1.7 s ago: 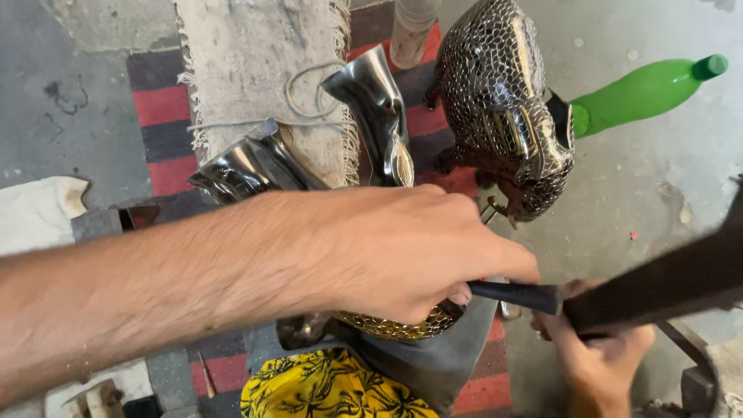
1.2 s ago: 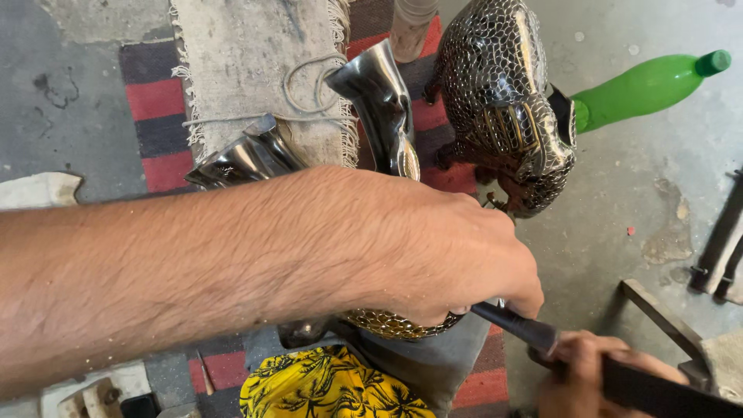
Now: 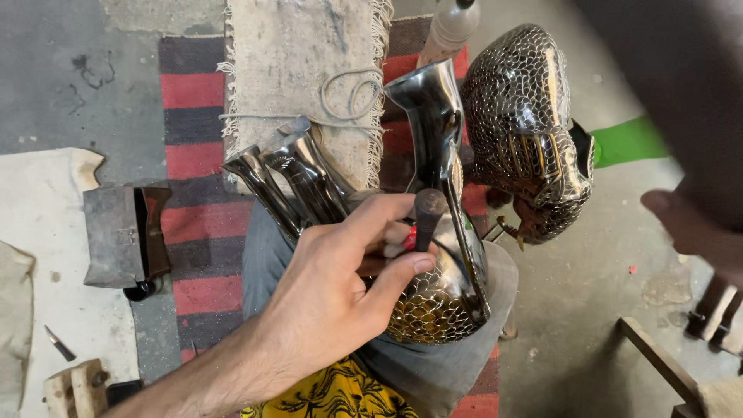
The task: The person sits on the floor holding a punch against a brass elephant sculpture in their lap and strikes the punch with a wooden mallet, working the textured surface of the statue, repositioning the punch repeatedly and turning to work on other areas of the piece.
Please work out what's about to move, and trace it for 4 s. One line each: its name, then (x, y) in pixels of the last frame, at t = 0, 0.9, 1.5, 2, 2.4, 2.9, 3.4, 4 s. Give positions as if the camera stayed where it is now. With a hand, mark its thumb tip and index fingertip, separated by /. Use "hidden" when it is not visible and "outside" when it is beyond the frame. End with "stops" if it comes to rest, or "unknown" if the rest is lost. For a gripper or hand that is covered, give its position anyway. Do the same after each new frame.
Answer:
dark metal punch with red band: (426, 221) (492, 280) (493, 348) (517, 350) (459, 230) (454, 254) (411, 245) (466, 281)
wooden mallet: (685, 99) (718, 278) (585, 406) (674, 411) (681, 282) (564, 228) (508, 163) (586, 232)
left hand: (424, 262)/(425, 208) (453, 297)/(516, 268) (446, 319)/(523, 350) (435, 309)/(524, 346) (441, 265)/(463, 213) (437, 272)/(471, 218) (408, 276)/(405, 236) (433, 304)/(467, 261)
right hand: (623, 232)/(638, 215) (599, 293)/(620, 285) (530, 343)/(537, 363) (551, 347)/(583, 346) (572, 319)/(595, 300) (614, 262)/(630, 259) (604, 237)/(619, 216) (611, 283)/(631, 276)

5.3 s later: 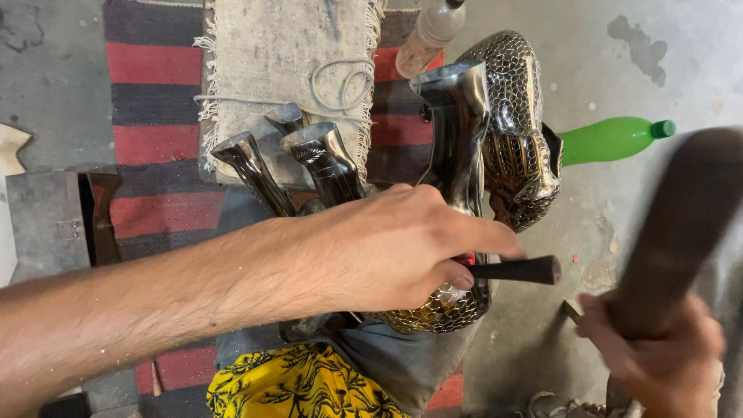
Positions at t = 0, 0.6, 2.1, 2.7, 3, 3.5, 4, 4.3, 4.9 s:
dark metal punch with red band: (511, 271) (504, 271) (420, 238) (455, 226) (470, 240) (494, 280) (503, 246) (512, 260) (504, 262)
wooden mallet: (671, 238) (584, 259) (466, 123) (634, 96) outside (726, 290) (656, 235) outside outside
left hand: (465, 283)/(518, 256) (441, 271)/(512, 261) (418, 271)/(414, 231) (429, 266)/(450, 206) (440, 269)/(472, 221) (448, 280)/(518, 262) (457, 268)/(514, 227) (468, 274)/(524, 246) (461, 269)/(517, 246)
right hand: (593, 309)/(603, 302) (563, 289)/(599, 293) (601, 225)/(613, 182) (617, 254)/(654, 220) (650, 248)/(686, 242) (578, 281)/(590, 294) (594, 295)/(622, 292) (642, 293)/(652, 300) (612, 272)/(636, 269)

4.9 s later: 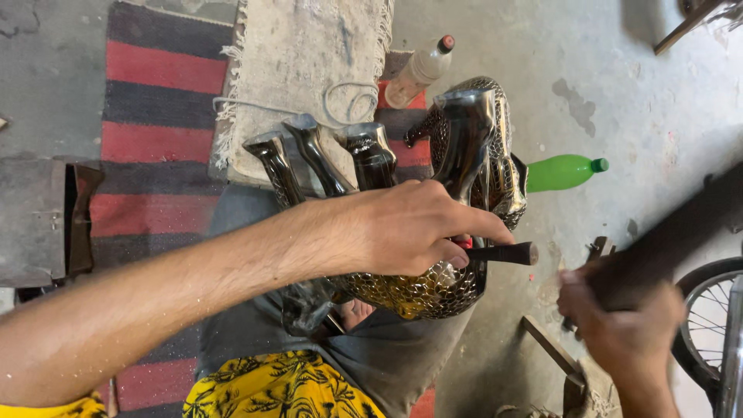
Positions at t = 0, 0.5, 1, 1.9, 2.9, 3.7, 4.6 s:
dark metal punch with red band: (499, 253) (460, 240) (412, 239) (471, 242) (493, 284) (503, 276) (496, 275)
wooden mallet: (671, 242) (535, 216) (457, 201) (714, 224) (574, 303) (619, 292) (604, 280)
left hand: (463, 261)/(510, 240) (444, 259)/(464, 222) (422, 262)/(412, 229) (455, 265)/(478, 218) (458, 286)/(508, 272) (462, 286)/(516, 260) (457, 271)/(507, 257)
right hand: (573, 272)/(591, 270) (594, 266)/(614, 231) (578, 240)/(588, 213) (602, 287)/(624, 258) (549, 310)/(562, 318) (564, 323)/(588, 322) (577, 308)/(599, 302)

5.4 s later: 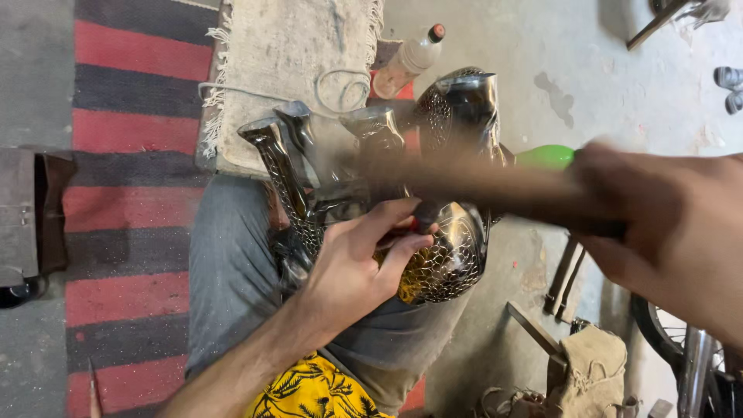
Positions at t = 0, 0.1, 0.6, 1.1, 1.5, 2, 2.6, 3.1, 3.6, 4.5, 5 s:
dark metal punch with red band: (425, 217) (416, 220) (466, 218) (475, 238) (485, 257) (485, 280) (491, 256) (490, 275) (476, 256) (428, 220) (454, 236)
wooden mallet: (482, 186) (467, 180) (657, 147) (686, 265) (673, 298) (655, 329) (640, 324) (647, 328) (666, 291) (547, 184) (695, 274)
left hand: (423, 243)/(424, 217) (421, 240)/(418, 216) (448, 245)/(472, 196) (448, 250)/(490, 224) (443, 257)/(497, 237) (448, 270)/(499, 266) (453, 270)/(504, 246) (452, 267)/(504, 267) (442, 251)/(493, 241) (421, 238)/(428, 202) (433, 249)/(459, 216)
right hand: (589, 234)/(583, 187) (586, 229)/(588, 197) (563, 271)/(589, 261) (600, 276)/(616, 264) (567, 287)/(590, 284) (543, 300)/(552, 308) (527, 314)/(534, 318) (545, 304)/(561, 302) (559, 290)/(589, 275) (600, 242)/(610, 209) (597, 264)/(608, 265)

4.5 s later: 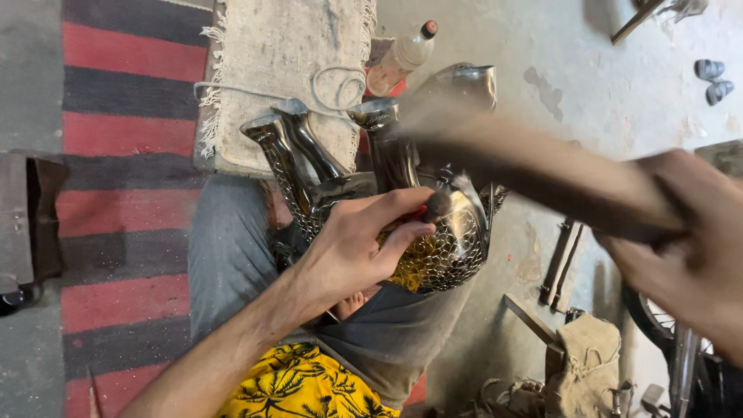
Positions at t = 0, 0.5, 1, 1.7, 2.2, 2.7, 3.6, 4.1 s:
dark metal punch with red band: (434, 210) (461, 224) (477, 248) (496, 246) (493, 267) (479, 244) hidden hidden
wooden mallet: (546, 172) (691, 251) (677, 264) (667, 309) (569, 301) (595, 263) (501, 201) (407, 186)
left hand: (427, 228)/(433, 192) (440, 238)/(465, 204) (437, 243)/(483, 233) (458, 241)/(511, 229) (451, 249)/(501, 248) (432, 230)/(491, 223) (420, 235)/(430, 214) (405, 228)/(404, 217)
right hand: (600, 225)/(608, 192) (597, 247)/(608, 248) (570, 274)/(590, 272) (564, 286)/(582, 287) (554, 283)/(558, 294) (588, 273)/(604, 268) (605, 211)/(619, 182) (544, 145)/(506, 122)

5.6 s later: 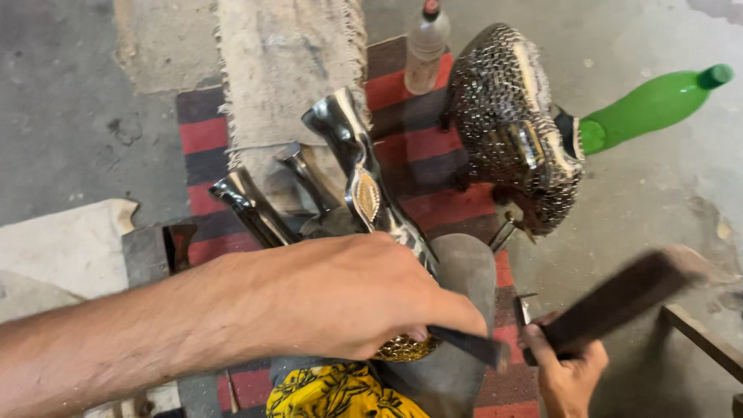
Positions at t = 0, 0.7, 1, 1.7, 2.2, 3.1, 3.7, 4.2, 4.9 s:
dark metal punch with red band: (468, 344) (451, 376) (450, 367) (381, 302) (384, 290) (441, 367) (432, 401) (456, 374) outside
wooden mallet: (615, 302) outside (578, 370) (683, 290) (704, 102) (582, 366) outside (630, 357) outside
left hand: (399, 327)/(485, 330) (405, 343)/(478, 374) (396, 342)/(441, 349) (368, 331)/(383, 274) (375, 322)/(378, 263) (381, 353)/(464, 359) (392, 363)/(451, 398) (402, 371)/(467, 375) (393, 399)/outside
right hand: (535, 328)/(540, 328) (517, 350)/(540, 364) (532, 338)/(543, 354) (587, 302)/(605, 294) (662, 215)/(682, 211) (535, 349)/(560, 340) (511, 370)/(538, 381) (506, 366)/(514, 367) (540, 407)/(573, 411)

